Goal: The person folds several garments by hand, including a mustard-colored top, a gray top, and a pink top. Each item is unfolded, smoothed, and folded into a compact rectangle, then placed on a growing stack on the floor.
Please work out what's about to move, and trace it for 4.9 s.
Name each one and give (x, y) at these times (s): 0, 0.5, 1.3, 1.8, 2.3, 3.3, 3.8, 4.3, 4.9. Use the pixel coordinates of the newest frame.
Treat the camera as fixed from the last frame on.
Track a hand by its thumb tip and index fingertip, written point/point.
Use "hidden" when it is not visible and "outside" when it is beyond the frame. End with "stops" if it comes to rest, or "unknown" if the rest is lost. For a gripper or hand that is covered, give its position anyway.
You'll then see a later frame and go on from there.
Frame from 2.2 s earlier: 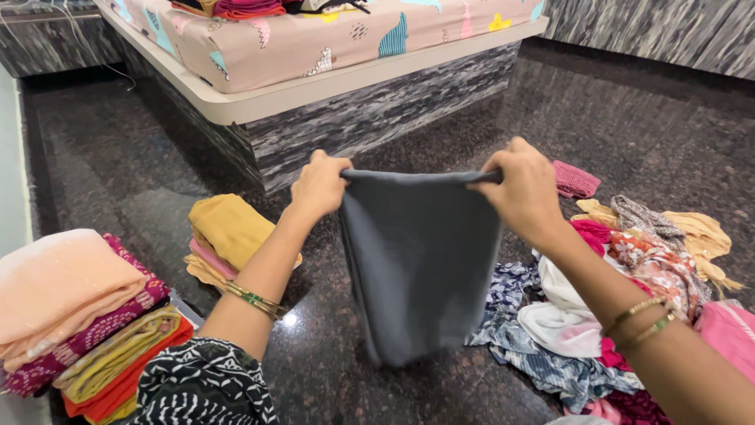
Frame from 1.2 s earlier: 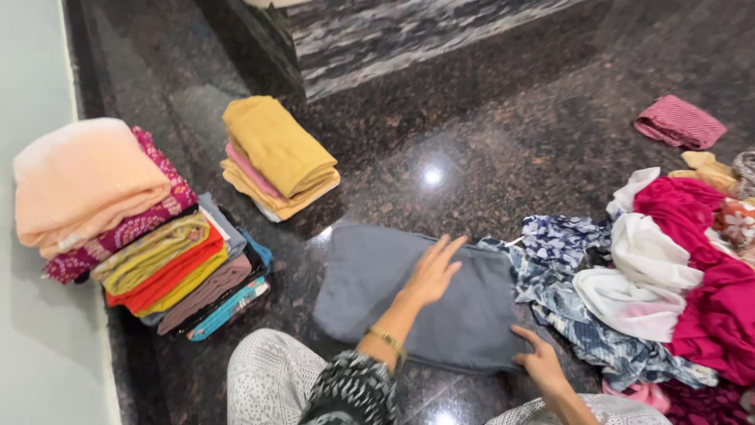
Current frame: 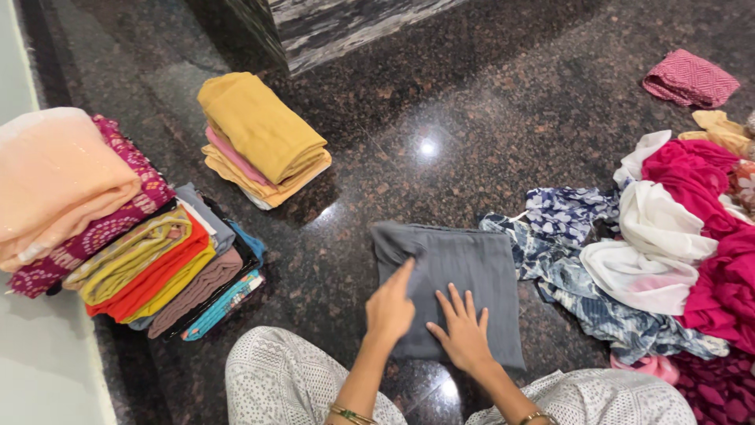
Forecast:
gray garment: (448, 290) (449, 289) (435, 287) (423, 285) (386, 255) (245, 92) (258, 126) stops
bright pink sheer garment: (722, 230) (722, 230) (722, 230) (722, 230) (722, 230) (722, 230) (722, 230) (722, 230) (726, 333)
white cloth: (649, 250) (649, 250) (649, 250) (649, 250) (649, 250) (649, 250) (649, 250) (649, 250) (619, 272)
left hand: (407, 301)/(407, 261) (439, 311)/(425, 258) (427, 295)/(399, 293) (427, 293)/(416, 273) (348, 236)/(375, 229) (297, 161)/(261, 139) (524, 344)/(523, 337) (572, 365)/(567, 354) (571, 346)/(568, 302)
right hand: (428, 326)/(440, 291) (497, 313)/(512, 301) (448, 307)/(456, 292) (496, 286)/(459, 286) (425, 265)/(427, 231) (330, 185)/(337, 169) (611, 371)/(611, 355) (648, 360)/(654, 345) (548, 365)/(550, 359)

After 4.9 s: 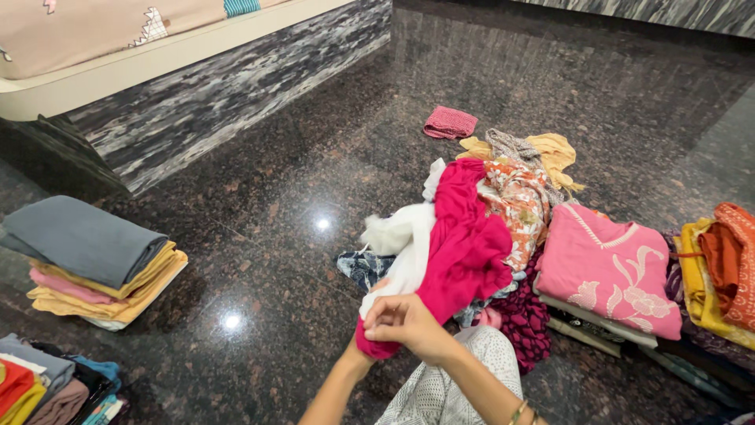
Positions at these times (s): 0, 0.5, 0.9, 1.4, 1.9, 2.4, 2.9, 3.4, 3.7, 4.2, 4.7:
bright pink sheer garment: (458, 254) (396, 302) (342, 250) (274, 370) (303, 266) (329, 383) (370, 357) (326, 364) (368, 314) (350, 326) (361, 304)
white cloth: (403, 246) (330, 291) (359, 260) (304, 288) stops
left hand: (394, 310)/(387, 282) (273, 316)/(277, 304) (255, 305)/(307, 304) (257, 363)/(280, 343) (248, 346)/(245, 324) (308, 386)/(293, 341) (282, 335)/(286, 339) (287, 302)/(279, 307) (182, 275)/(175, 289) (252, 252)/(254, 241) (122, 262)/(139, 250)
right hand: (375, 329)/(376, 324) (441, 291)/(438, 270) (316, 338)/(324, 318) (354, 408)/(313, 365) (387, 292)/(389, 254) (337, 326)/(327, 327) (508, 224)/(519, 198) (377, 268)/(373, 272) (494, 187)/(485, 183) (337, 233)/(327, 237) (430, 179)/(418, 170)

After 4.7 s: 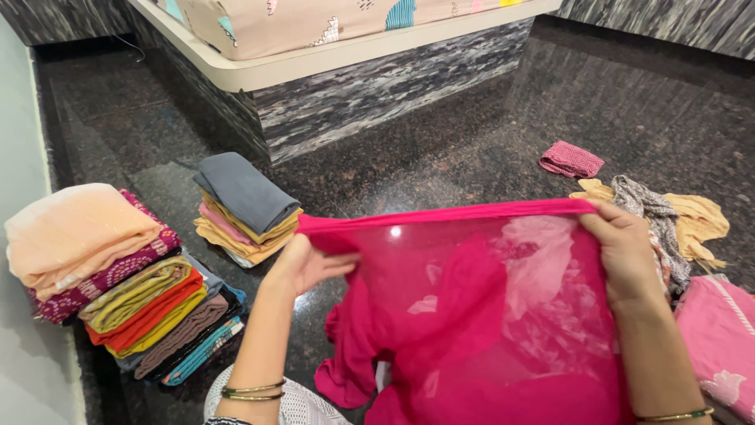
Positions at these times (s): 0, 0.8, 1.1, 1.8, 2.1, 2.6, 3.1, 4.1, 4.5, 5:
bright pink sheer garment: (472, 313) (412, 346) (423, 325) (426, 336) (399, 337) (387, 311) (409, 365) (417, 396) (476, 310) (502, 316)
left hand: (302, 216)/(313, 210) (439, 237)/(433, 229) (380, 255)/(369, 247) (373, 257)/(402, 229) (372, 270)/(381, 258) (350, 281)/(350, 267) (402, 274)/(385, 266) (266, 258)/(266, 236) (356, 279)/(361, 271) (368, 314)/(360, 314)
right hand: (583, 212)/(572, 200) (449, 258)/(442, 238) (528, 218)/(515, 202) (520, 312)/(533, 196) (448, 260)/(480, 191) (518, 154)/(606, 81) (424, 288)/(419, 258) (504, 378)/(494, 368) (466, 288)/(474, 240) (543, 252)/(536, 234)

